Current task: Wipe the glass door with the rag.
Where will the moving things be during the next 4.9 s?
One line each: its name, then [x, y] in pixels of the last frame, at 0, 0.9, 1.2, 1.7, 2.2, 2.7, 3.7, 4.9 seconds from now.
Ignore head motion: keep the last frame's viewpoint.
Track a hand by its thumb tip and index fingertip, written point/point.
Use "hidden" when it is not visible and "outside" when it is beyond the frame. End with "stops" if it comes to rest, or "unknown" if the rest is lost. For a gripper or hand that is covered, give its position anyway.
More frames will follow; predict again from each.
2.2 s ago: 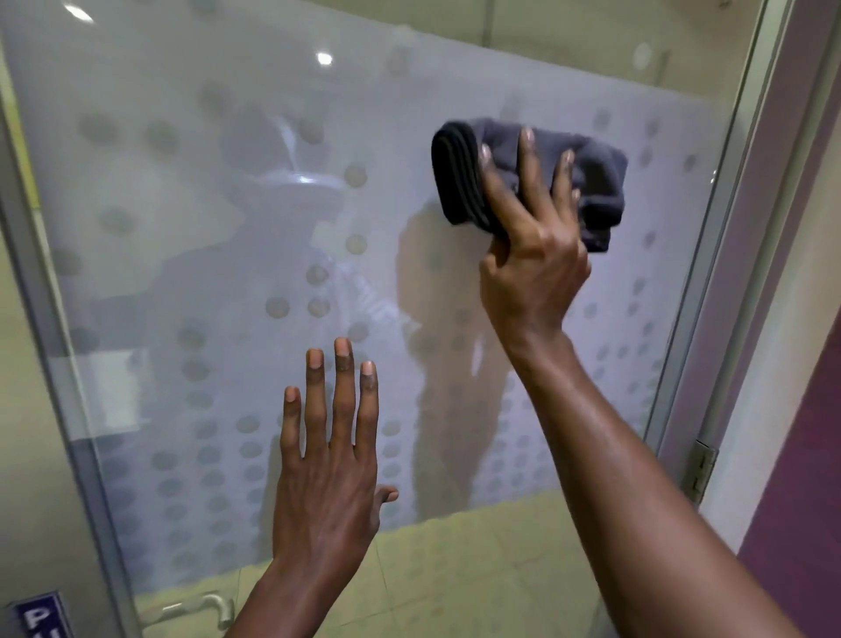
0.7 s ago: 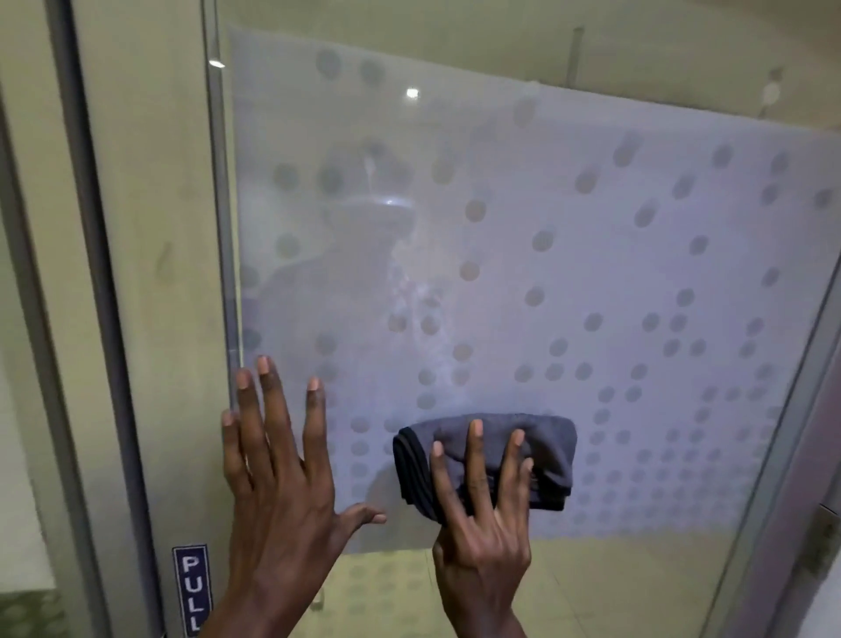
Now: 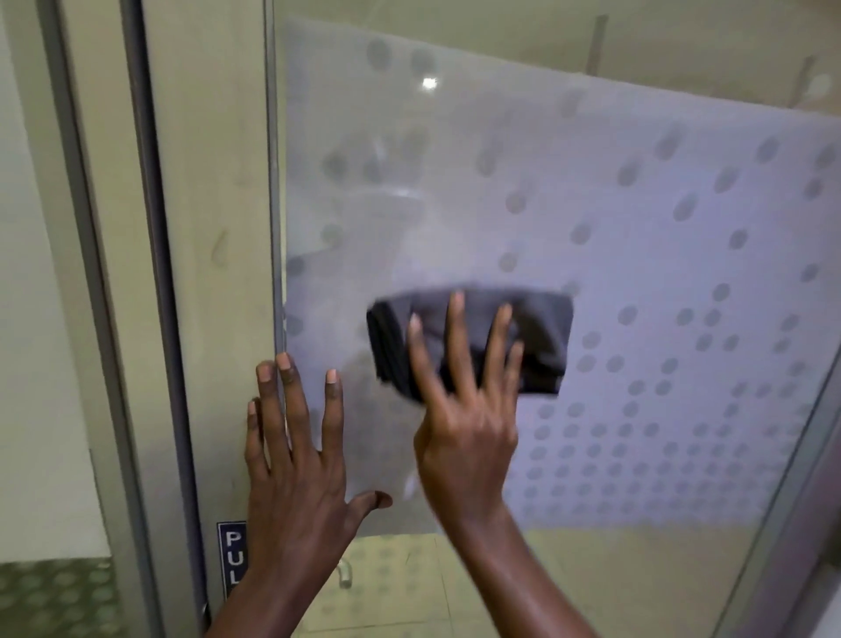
folded dark gray rag: [469, 342] [417, 245] [391, 474] [396, 147] [396, 497] [552, 472] [786, 392] [597, 150]
left hand: [398, 510]/[326, 369] [353, 485]/[262, 381] [323, 518]/[257, 364] [302, 538]/[259, 371] [325, 544]/[304, 419] [344, 537]/[314, 430] [412, 570]/[438, 438] [467, 555]/[436, 440]
right hand: [470, 405]/[431, 317] [419, 313]/[372, 217] [406, 523]/[359, 446] [391, 205]/[359, 121] [391, 541]/[364, 464] [515, 513]/[549, 458] [765, 414]/[794, 384] [576, 215]/[553, 124]

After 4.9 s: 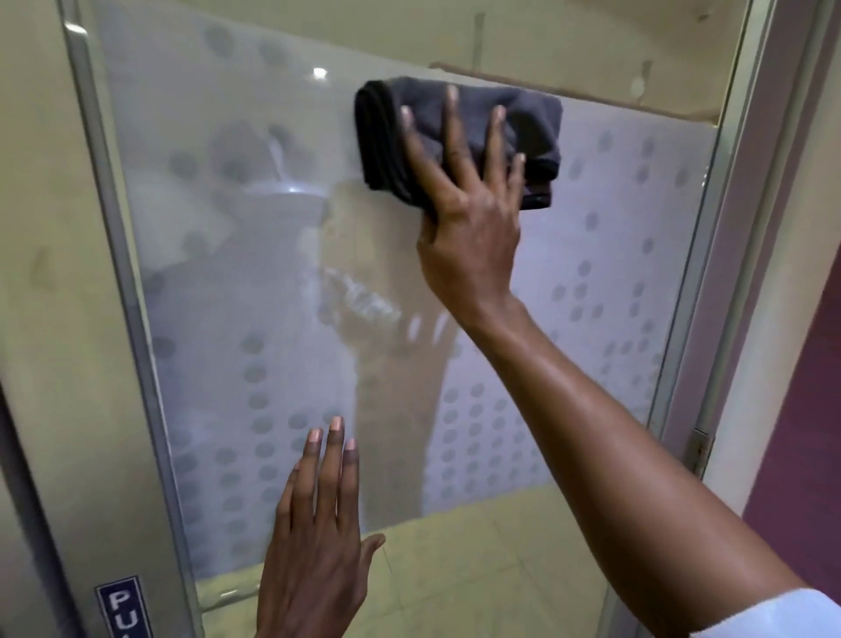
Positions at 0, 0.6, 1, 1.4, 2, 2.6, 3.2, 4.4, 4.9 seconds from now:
folded dark gray rag: [459, 143] [388, 465] [345, 155] [323, 424] [482, 213] [522, 346] [554, 375] [314, 548] outside
left hand: [389, 549]/[346, 443] [303, 541]/[185, 429] [285, 542]/[183, 430] [285, 543]/[182, 433] [384, 526]/[313, 399] [367, 532]/[317, 406] [369, 524]/[315, 404] [203, 596]/[129, 473] outside
right hand: [449, 207]/[415, 118] [406, 500]/[351, 448] [353, 222]/[295, 122] [335, 459]/[281, 413] [490, 264]/[450, 183] [527, 389]/[497, 325] [544, 429]/[526, 352] [327, 623]/[275, 531] outside

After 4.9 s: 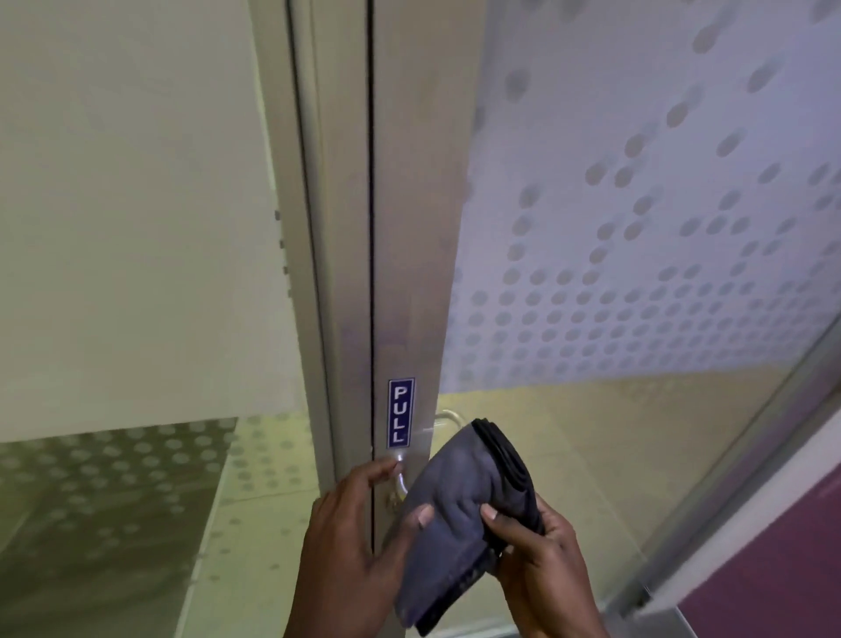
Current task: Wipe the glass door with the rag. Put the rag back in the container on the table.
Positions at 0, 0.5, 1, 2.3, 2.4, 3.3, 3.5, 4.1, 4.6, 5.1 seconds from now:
folded dark gray rag: [463, 520] outside outside hidden hidden hidden hidden hidden hidden hidden
left hand: [429, 509]/[404, 467] outside outside unknown
right hand: [477, 517]/[475, 474] [402, 636]/[389, 577] outside unknown

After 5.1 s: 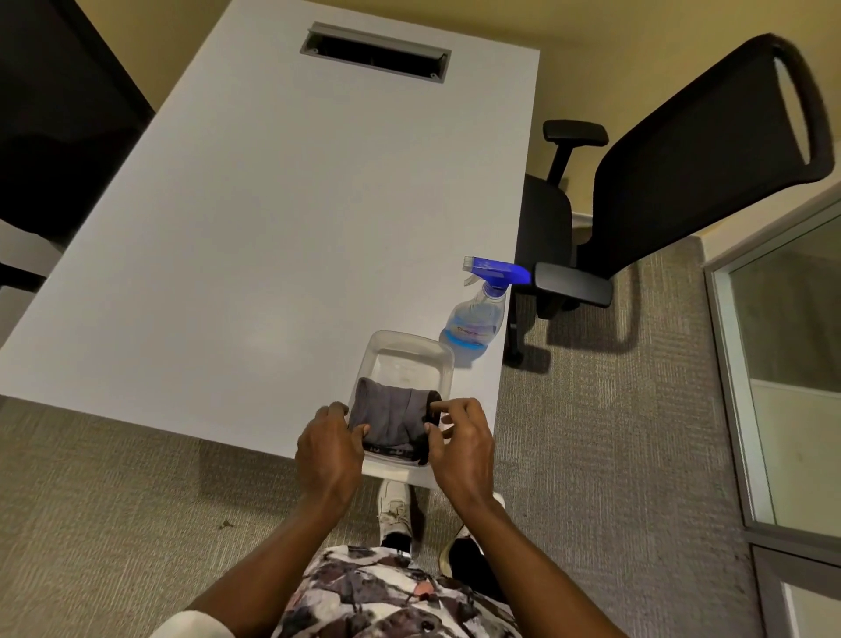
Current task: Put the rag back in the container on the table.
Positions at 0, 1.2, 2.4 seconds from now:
spray bottle with blue trigger head: [477, 313] [464, 298] [412, 357]
right hand: [434, 427]/[436, 409] [461, 306]/[490, 288] [406, 363]/[434, 331]

